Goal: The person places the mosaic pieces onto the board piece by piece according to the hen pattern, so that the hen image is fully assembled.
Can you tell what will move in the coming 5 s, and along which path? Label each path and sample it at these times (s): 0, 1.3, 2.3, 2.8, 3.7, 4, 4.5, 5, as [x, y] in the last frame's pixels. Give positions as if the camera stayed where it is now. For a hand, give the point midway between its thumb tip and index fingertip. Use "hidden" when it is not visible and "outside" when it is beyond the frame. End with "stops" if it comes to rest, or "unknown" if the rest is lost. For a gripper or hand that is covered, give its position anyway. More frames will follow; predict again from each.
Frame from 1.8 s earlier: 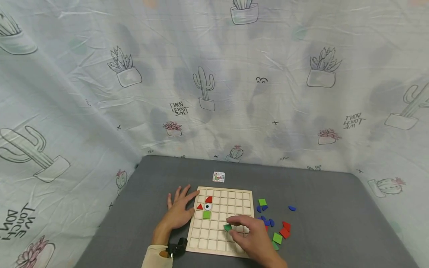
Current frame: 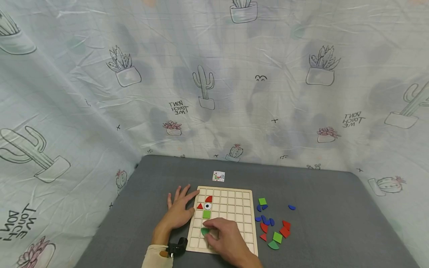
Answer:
light green square tile: [278, 237] [278, 237] [278, 237] [277, 236] [258, 229] [241, 228] [225, 225] [212, 222]
red square tile: [285, 232] [285, 232] [281, 228] [280, 224] hidden hidden [279, 225] [279, 225]
right hand: [202, 233] [287, 251] [278, 242] [276, 238] [258, 231] [242, 229] [224, 226] [210, 223]

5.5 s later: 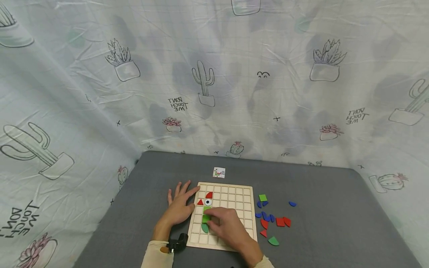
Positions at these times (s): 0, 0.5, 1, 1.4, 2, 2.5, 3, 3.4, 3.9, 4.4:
dark green quarter-circle tile: [273, 241] [273, 241] [273, 241] [273, 241] [273, 241] [273, 241] [273, 241] [272, 242] [260, 240] [233, 233]
right hand: [202, 221] [202, 220] [202, 219] [202, 220] [240, 236] [273, 242] [271, 242] [265, 244] [256, 241] [228, 236]

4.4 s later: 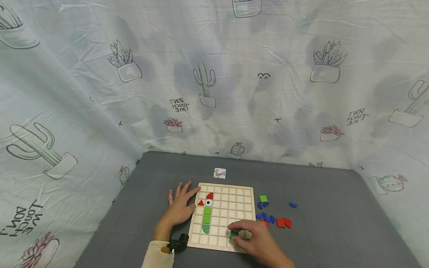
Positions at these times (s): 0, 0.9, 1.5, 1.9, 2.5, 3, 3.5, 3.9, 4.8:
dark green quarter-circle tile: [234, 234] [223, 229] stops
right hand: [229, 237] [216, 233] [216, 233] [216, 233] [239, 217] [265, 202] [267, 198] stops

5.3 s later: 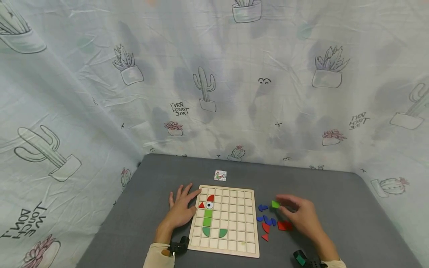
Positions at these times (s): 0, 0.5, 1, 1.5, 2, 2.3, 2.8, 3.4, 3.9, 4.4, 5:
light green square tile: [276, 204] [274, 222] [252, 230] [232, 230] [220, 232] [217, 232] stops
right hand: [276, 205] [275, 222] [252, 230] [233, 231] [220, 234] [216, 234] [212, 235] [211, 235] [224, 232] [269, 236] [309, 239]

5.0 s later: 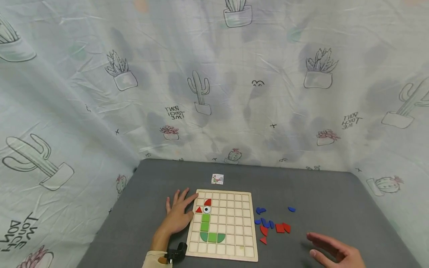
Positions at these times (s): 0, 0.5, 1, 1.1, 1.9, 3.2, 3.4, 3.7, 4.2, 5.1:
red quarter-circle tile: [288, 228] [288, 228] [288, 228] [288, 228] [289, 226] [225, 225] [220, 226] [215, 226] stops
right hand: [307, 240] [297, 231] [287, 227] [287, 227] [287, 227] [225, 227] [219, 227] [212, 228] [211, 227] [222, 228]

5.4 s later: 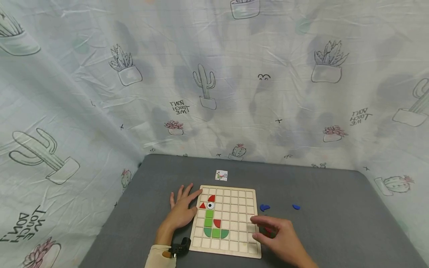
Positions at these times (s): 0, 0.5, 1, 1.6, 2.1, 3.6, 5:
red square tile: [284, 226] [284, 226] [284, 226] [284, 225] [284, 225] [241, 221] [225, 224]
right hand: [250, 228] [291, 225] [292, 222] [283, 224] [283, 225] [242, 222] [226, 222]

